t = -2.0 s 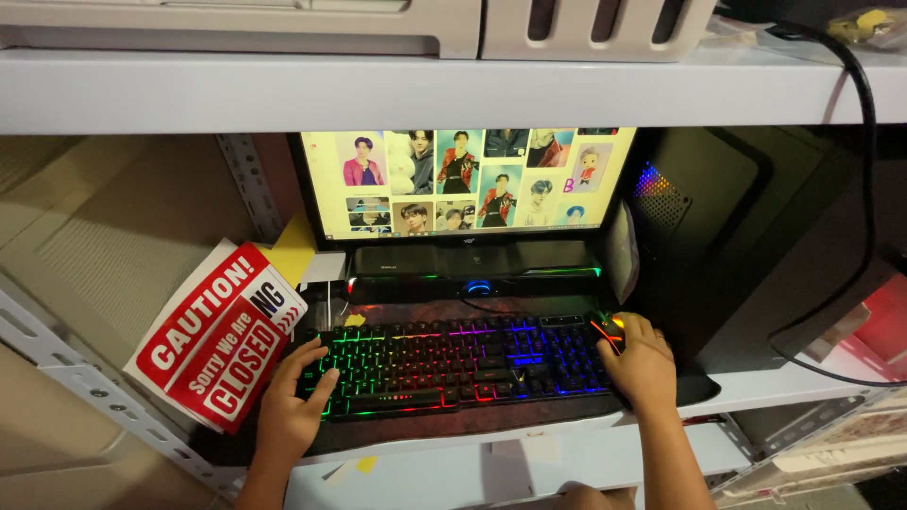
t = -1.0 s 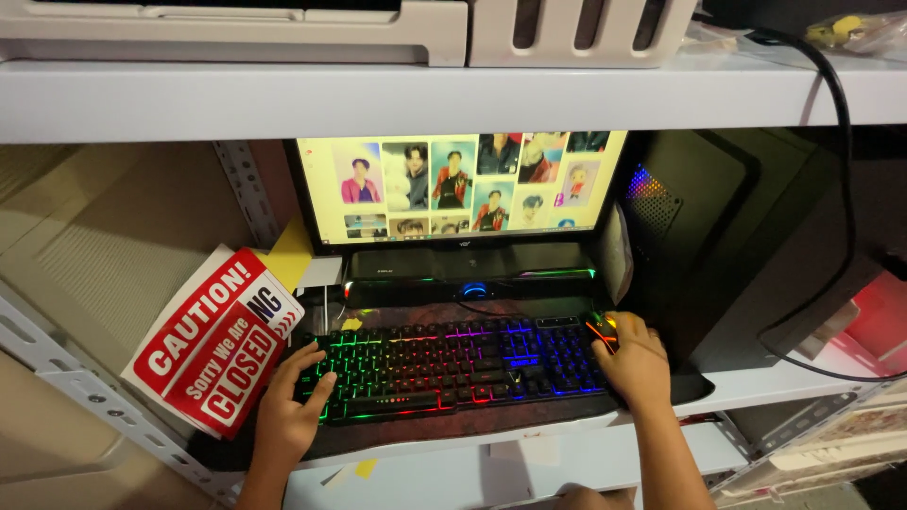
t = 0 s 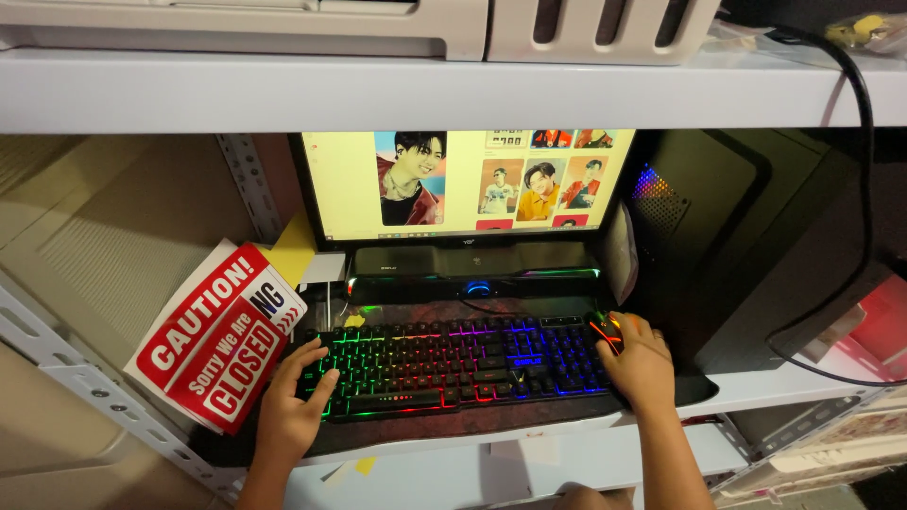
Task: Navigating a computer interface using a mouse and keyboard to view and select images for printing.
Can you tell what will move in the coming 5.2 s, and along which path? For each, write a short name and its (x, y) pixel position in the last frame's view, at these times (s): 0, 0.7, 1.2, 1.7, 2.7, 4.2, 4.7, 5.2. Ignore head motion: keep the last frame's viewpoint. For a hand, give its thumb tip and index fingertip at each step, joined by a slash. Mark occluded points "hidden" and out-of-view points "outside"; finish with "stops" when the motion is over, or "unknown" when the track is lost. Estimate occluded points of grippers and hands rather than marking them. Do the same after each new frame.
left hand: (334, 373)/(329, 351) (333, 374)/(328, 352) (334, 373)/(328, 352) (332, 373)/(328, 352) (331, 372)/(328, 351) (341, 382)/(312, 347) (368, 424)/(329, 378) (359, 428)/(374, 371)

